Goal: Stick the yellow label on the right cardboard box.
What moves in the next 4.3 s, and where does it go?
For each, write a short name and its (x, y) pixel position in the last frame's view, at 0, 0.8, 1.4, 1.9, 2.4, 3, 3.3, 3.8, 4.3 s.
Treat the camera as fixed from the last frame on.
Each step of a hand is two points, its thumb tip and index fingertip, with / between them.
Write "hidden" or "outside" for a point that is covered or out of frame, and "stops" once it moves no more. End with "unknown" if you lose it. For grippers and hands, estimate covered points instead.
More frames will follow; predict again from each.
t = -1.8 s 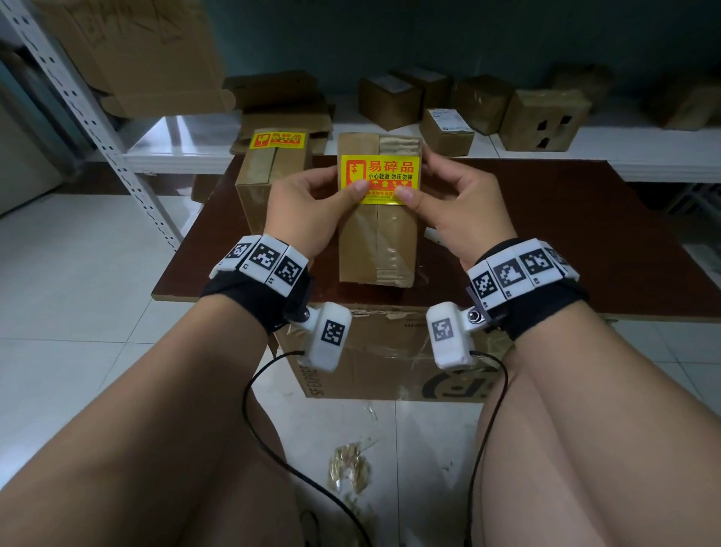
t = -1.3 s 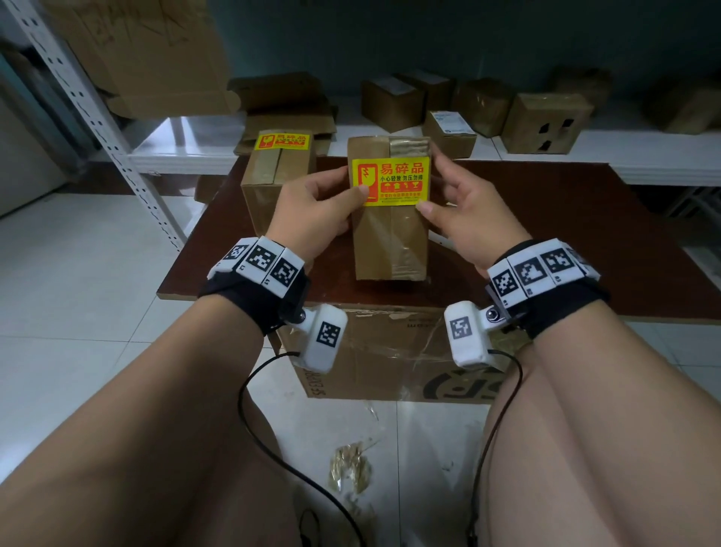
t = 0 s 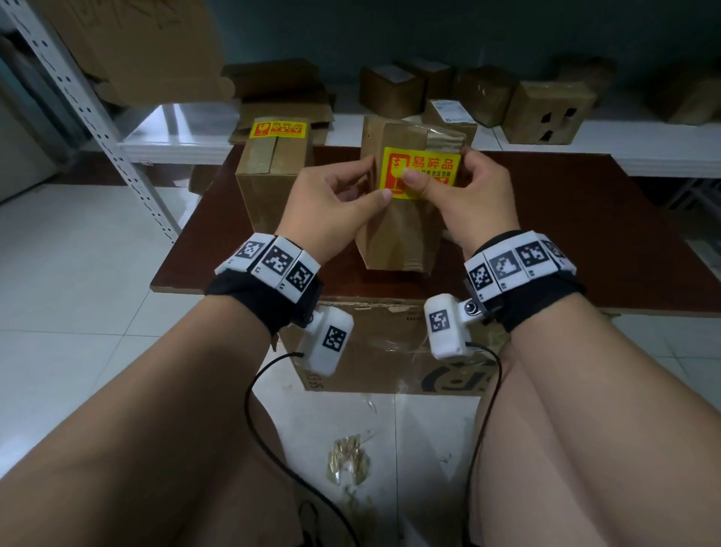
taped cardboard box with yellow label: (409, 194) (391, 195) (379, 197) (381, 195) (380, 195) (377, 194) (383, 195) (405, 192) (385, 196)
left hand: (387, 190)/(375, 161) (399, 193)/(352, 164) (376, 169)/(346, 165) (380, 172)/(356, 160) (370, 221)/(350, 176) (354, 176)/(344, 168) (361, 180)/(354, 171) (380, 211)/(377, 179) (381, 194)/(359, 186)
right hand: (406, 169)/(426, 151) (416, 160)/(417, 149) (411, 161)/(403, 155) (389, 210)/(413, 155) (386, 210)/(404, 167) (404, 204)/(412, 168) (401, 173)/(410, 172) (399, 177)/(418, 176) (386, 178)/(413, 175)

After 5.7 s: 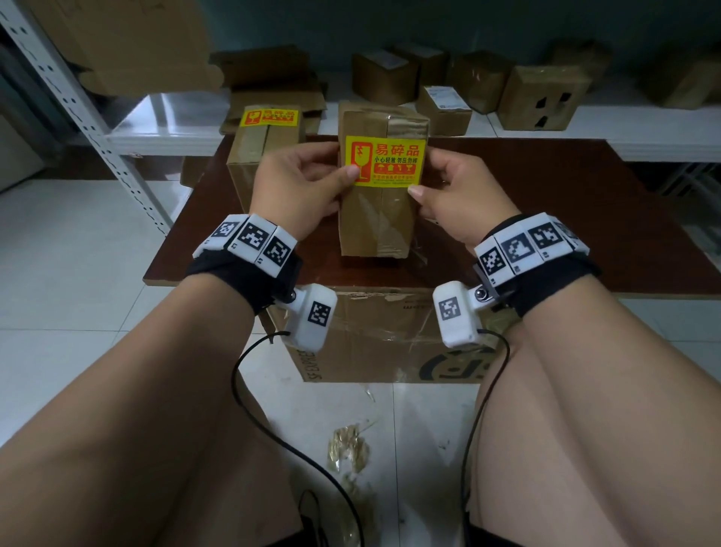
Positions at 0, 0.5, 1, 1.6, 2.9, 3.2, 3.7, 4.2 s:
taped cardboard box with yellow label: (380, 182) (384, 183) (377, 181) (380, 186) (400, 192) (396, 191) (396, 190) (405, 186)
left hand: (352, 168)/(339, 150) (359, 170)/(354, 150) (348, 174)/(348, 152) (344, 186)/(348, 154) (378, 146)/(368, 184) (373, 143)/(366, 183) (372, 147)/(365, 163) (380, 157)/(368, 161)
right hand: (403, 184)/(398, 150) (399, 176)/(406, 154) (404, 200)/(406, 163) (401, 168)/(412, 155) (394, 183)/(412, 173) (415, 155)/(413, 171) (415, 139)/(417, 177) (400, 151)/(427, 168)

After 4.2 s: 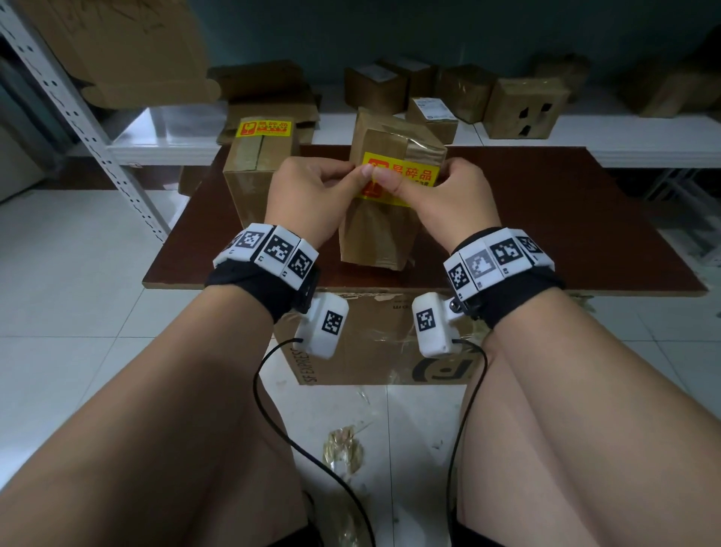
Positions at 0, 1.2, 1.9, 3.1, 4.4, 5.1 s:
taped cardboard box with yellow label: (390, 191) (388, 192) (374, 170) (379, 170) (373, 145) (361, 209)
left hand: (366, 164)/(356, 168) (357, 173)/(359, 165) (349, 146)/(349, 156) (356, 160)/(343, 140) (301, 142)/(324, 152) (304, 154)/(323, 182)
right hand: (382, 158)/(410, 174) (400, 150)/(413, 159) (404, 148)/(411, 147) (408, 143)/(400, 169) (371, 187)/(410, 119) (367, 194)/(413, 168)

